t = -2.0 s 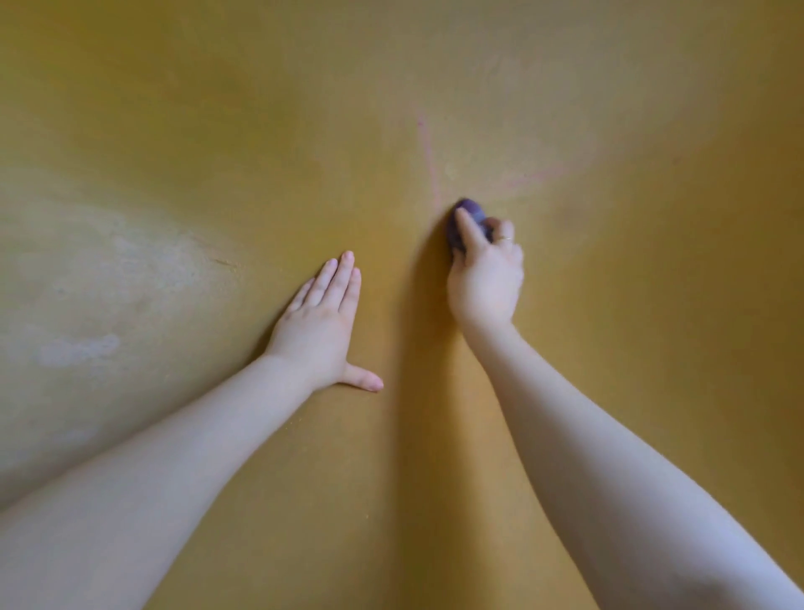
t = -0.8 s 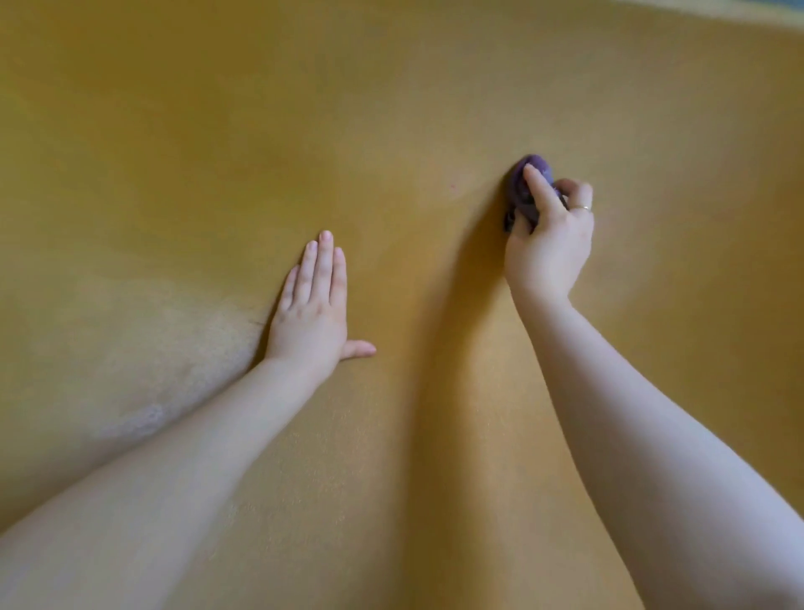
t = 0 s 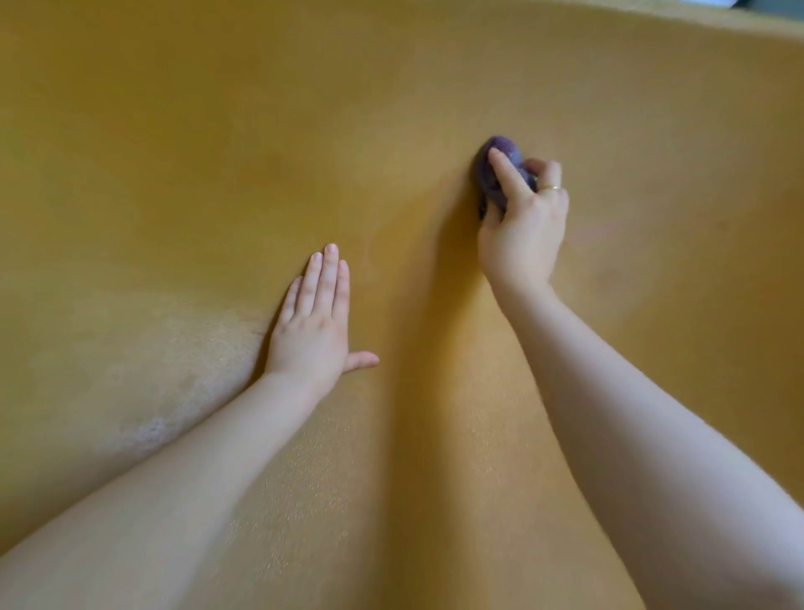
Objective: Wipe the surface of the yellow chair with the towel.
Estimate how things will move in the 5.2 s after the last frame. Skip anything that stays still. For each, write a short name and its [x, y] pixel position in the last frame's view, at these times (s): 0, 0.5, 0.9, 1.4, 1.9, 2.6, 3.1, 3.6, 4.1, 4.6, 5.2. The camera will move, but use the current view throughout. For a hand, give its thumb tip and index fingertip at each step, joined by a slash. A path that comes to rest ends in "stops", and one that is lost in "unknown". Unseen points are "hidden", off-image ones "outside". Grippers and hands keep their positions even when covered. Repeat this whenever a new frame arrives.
purple-grey towel: [500, 170] [421, 211] [351, 185] [429, 132] [268, 155] [263, 39] [317, 78] [540, 38] [531, 77] [512, 286] [524, 295]
left hand: [385, 349]/[335, 250] [332, 339]/[305, 231] [261, 324]/[186, 185] [264, 313]/[178, 179] [256, 319]/[178, 174] [182, 258]/[103, 81] [201, 207]/[162, 68] [359, 231]/[360, 85] [393, 272]/[393, 135] [403, 260]/[428, 150] [426, 297]/[439, 167]
right hand: [503, 201]/[493, 152] [432, 228]/[408, 187] [361, 224]/[338, 179] [427, 164]/[430, 114] [284, 183]/[253, 140] [273, 79]/[243, 8] [315, 126]/[288, 63] [535, 80]/[522, 20] [538, 98]/[508, 90] [530, 301]/[497, 294] [542, 317]/[512, 296]

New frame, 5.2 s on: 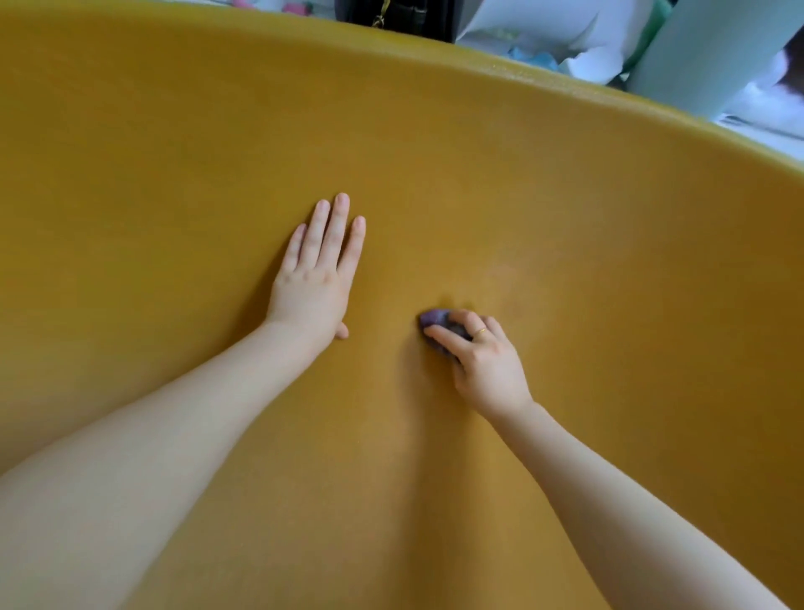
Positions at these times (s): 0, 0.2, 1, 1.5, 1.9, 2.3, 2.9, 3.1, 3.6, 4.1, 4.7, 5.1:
purple-grey towel: [441, 327] [459, 298] [567, 211] [461, 302] [487, 288] [609, 221] [538, 226] [601, 159] [646, 159] [589, 145] [592, 198] [584, 267]
left hand: [347, 330]/[355, 210] [347, 327]/[359, 211] [347, 324]/[372, 215] [350, 323]/[377, 215] [351, 327]/[378, 217] [388, 302]/[410, 181] [403, 291]/[425, 176] [416, 244]/[449, 124] [419, 245]/[451, 121] [423, 228]/[459, 121] [476, 284]/[514, 160] [474, 285]/[521, 175]
right hand: [457, 348]/[430, 328] [468, 312]/[447, 301] [568, 245]/[553, 209] [482, 329]/[455, 300] [489, 314]/[475, 284] [607, 251]/[597, 213] [531, 249]/[523, 212] [583, 180]/[601, 137] [622, 182]/[642, 135] [591, 179]/[577, 137] [597, 216]/[575, 200] [598, 290]/[588, 263]

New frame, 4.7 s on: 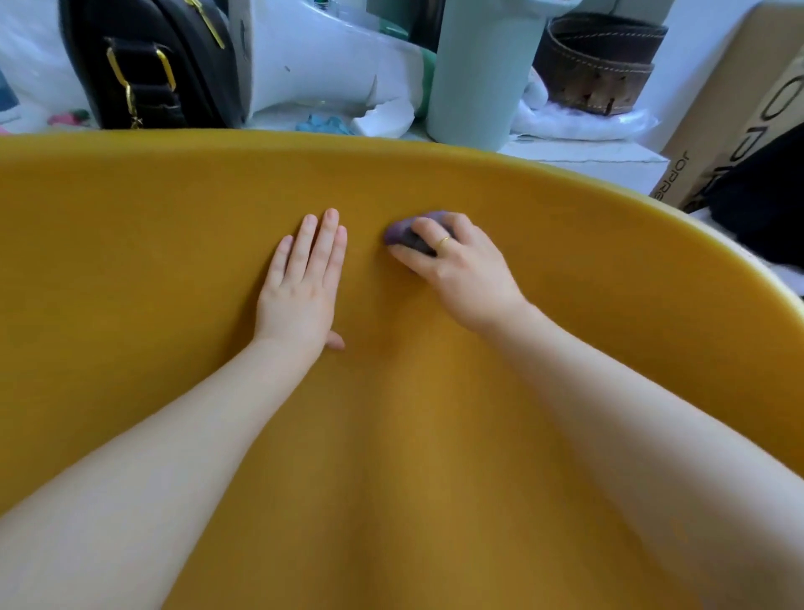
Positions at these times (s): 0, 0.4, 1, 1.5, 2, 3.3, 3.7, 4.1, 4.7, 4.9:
purple-grey towel: [416, 233] [435, 294] [444, 271] [365, 376] [274, 428] [186, 406] [130, 588] [110, 568] [200, 537] outside
left hand: [346, 336]/[331, 216] [345, 337]/[346, 227] [345, 351]/[346, 254] [323, 446]/[288, 341] [255, 499]/[200, 370] [175, 550]/[70, 444] outside/[16, 495] outside/[3, 548] outside outside
right hand: [424, 248]/[404, 237] [452, 314]/[440, 289] [462, 301]/[448, 267] [386, 387]/[371, 378] [297, 448]/[276, 418] [196, 440]/[189, 407] [153, 586]/[131, 564] [120, 586]/[111, 553] [214, 552]/[200, 516] outside

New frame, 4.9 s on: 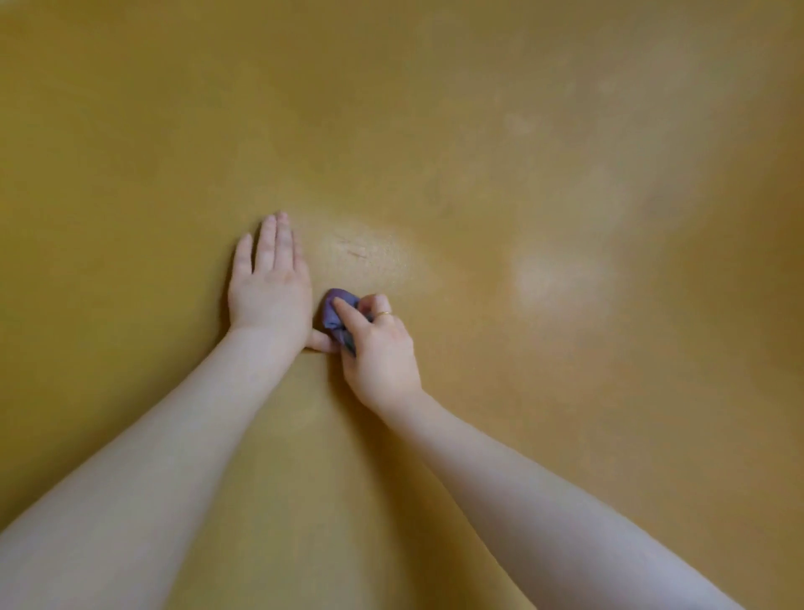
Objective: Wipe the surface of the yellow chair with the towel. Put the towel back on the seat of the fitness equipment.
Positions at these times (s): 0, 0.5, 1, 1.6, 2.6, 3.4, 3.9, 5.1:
purple-grey towel: [340, 314] [363, 251] [523, 231] [621, 53] outside [729, 518] [404, 592] hidden
left hand: [341, 341]/[293, 221] [340, 339]/[290, 223] [455, 260]/[448, 197] [562, 182]/[575, 58] [776, 129]/outside [560, 560]/[466, 432] outside/[346, 499] unknown
right hand: [349, 337]/[340, 299] [376, 275]/[355, 239] [545, 251]/[522, 230] [631, 66]/[615, 33] outside [736, 521]/[692, 489] [420, 594]/[382, 555] unknown

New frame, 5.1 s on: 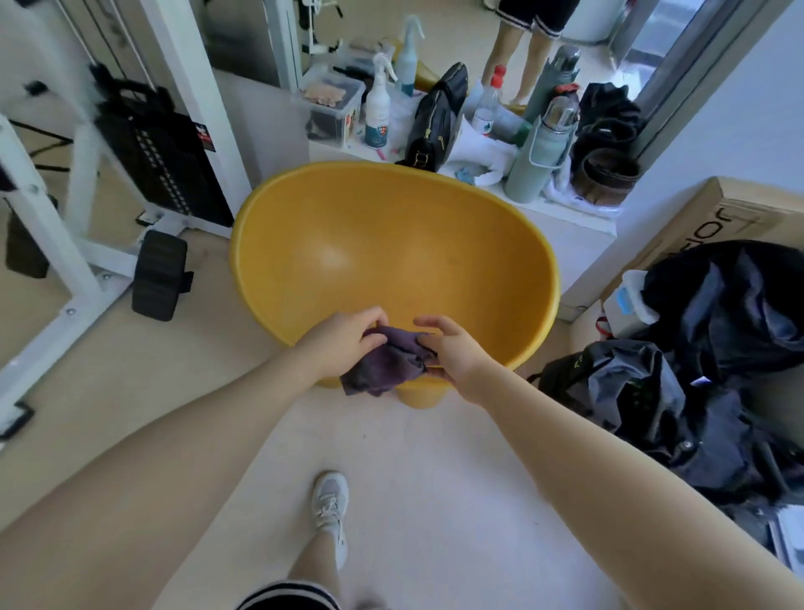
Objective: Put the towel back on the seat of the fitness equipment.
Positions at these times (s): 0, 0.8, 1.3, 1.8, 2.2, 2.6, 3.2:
purple-grey towel: [387, 360] outside hidden hidden outside outside outside
left hand: [384, 332]/[383, 331] outside unknown
right hand: [418, 338]/[411, 326] outside unknown

